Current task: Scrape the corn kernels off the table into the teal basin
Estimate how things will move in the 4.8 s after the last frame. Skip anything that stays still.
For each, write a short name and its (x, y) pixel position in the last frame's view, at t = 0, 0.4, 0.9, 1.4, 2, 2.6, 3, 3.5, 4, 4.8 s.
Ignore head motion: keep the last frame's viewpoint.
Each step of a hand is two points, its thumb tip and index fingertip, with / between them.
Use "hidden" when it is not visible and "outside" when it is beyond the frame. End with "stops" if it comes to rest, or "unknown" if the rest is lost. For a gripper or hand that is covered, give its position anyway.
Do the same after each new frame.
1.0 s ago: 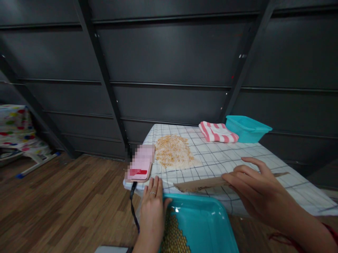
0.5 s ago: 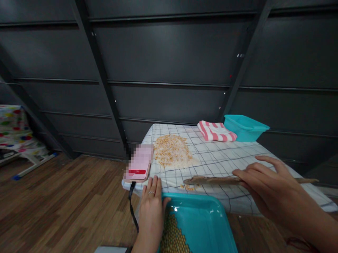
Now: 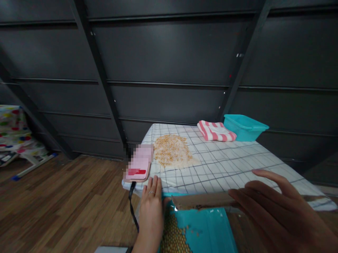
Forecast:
brown cardboard strip: (243, 200) (250, 174) (236, 177) (233, 158) (230, 151) (232, 151) (237, 150) (232, 150) (231, 150) (232, 146)
right hand: (252, 203)/(230, 198) (250, 171)/(234, 168) (239, 176)/(223, 177) (234, 158)/(223, 154) (231, 149)/(223, 147) (236, 149)/(227, 146) (238, 148)/(229, 145) (237, 149)/(225, 146) (236, 149)/(227, 146) (230, 144)/(222, 142)

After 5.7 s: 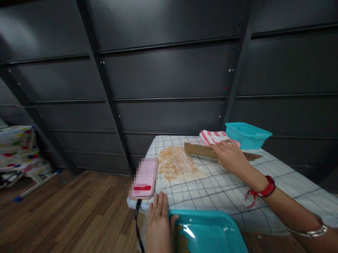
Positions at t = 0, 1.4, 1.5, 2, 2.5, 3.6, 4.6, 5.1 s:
brown cardboard strip: (221, 153) (198, 159) (197, 160) (194, 159) (199, 159) (207, 170) (214, 176) (215, 177)
right hand: (215, 149)/(211, 149) (200, 160)/(193, 161) (200, 160)/(193, 162) (200, 158)/(190, 161) (208, 157)/(198, 162) (217, 169)/(205, 171) (225, 174)/(212, 177) (227, 174)/(214, 177)

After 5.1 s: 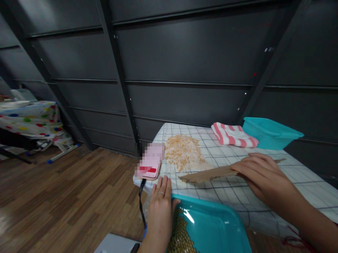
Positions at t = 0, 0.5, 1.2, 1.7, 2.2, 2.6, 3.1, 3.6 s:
brown cardboard strip: (230, 171) (227, 171) (239, 174) (251, 195) (262, 188) (268, 200) (267, 193) (238, 181)
right hand: (247, 170)/(229, 171) (243, 170)/(227, 171) (256, 173)/(241, 175) (275, 198)/(249, 199) (287, 194)/(259, 189) (288, 207)/(260, 203) (284, 201)/(260, 198) (248, 181)/(231, 182)

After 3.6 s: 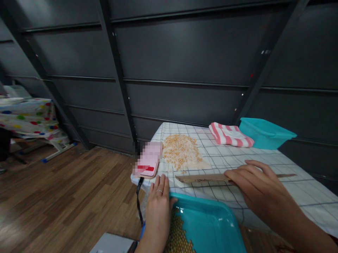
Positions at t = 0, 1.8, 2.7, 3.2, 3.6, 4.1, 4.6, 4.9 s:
brown cardboard strip: (232, 178) (249, 195) (224, 168) (224, 165) (222, 166) (224, 169) stops
right hand: (242, 178)/(226, 179) (265, 194)/(242, 192) (229, 170)/(214, 168) (225, 165)/(213, 163) (226, 167)/(210, 166) (229, 172)/(213, 169) (229, 173)/(212, 172) (230, 173)/(213, 173)

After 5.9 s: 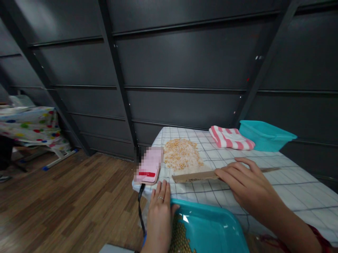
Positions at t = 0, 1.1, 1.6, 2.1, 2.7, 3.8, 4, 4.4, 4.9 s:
brown cardboard strip: (224, 174) (225, 179) (230, 184) (252, 199) (241, 166) (247, 151) (248, 154) (254, 156) (265, 156)
pile of corn kernels: (181, 155) (181, 155) (181, 155) (181, 155) (181, 155) (191, 156) stops
right hand: (230, 176)/(215, 175) (232, 178)/(218, 181) (241, 183)/(225, 189) (267, 199)/(244, 198) (247, 166)/(231, 162) (246, 148)/(236, 143) (250, 149)/(239, 145) (255, 153)/(242, 149) (270, 154)/(248, 148)

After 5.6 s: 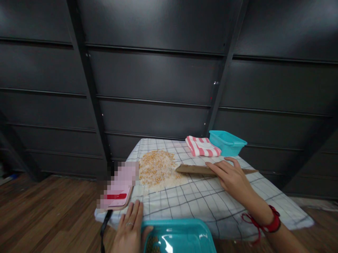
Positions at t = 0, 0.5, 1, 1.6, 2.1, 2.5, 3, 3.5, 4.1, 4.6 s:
brown cardboard strip: (215, 170) (220, 173) (222, 193) (232, 195) (234, 197) (234, 205) (235, 206) (232, 210) (236, 214) (232, 203)
right hand: (224, 171)/(206, 165) (226, 176)/(208, 168) (231, 194)/(210, 187) (237, 199)/(218, 189) (242, 201)/(221, 190) (245, 211)/(222, 202) (246, 211)/(222, 201) (248, 213)/(225, 210) (258, 220)/(235, 216) (248, 207)/(232, 206)

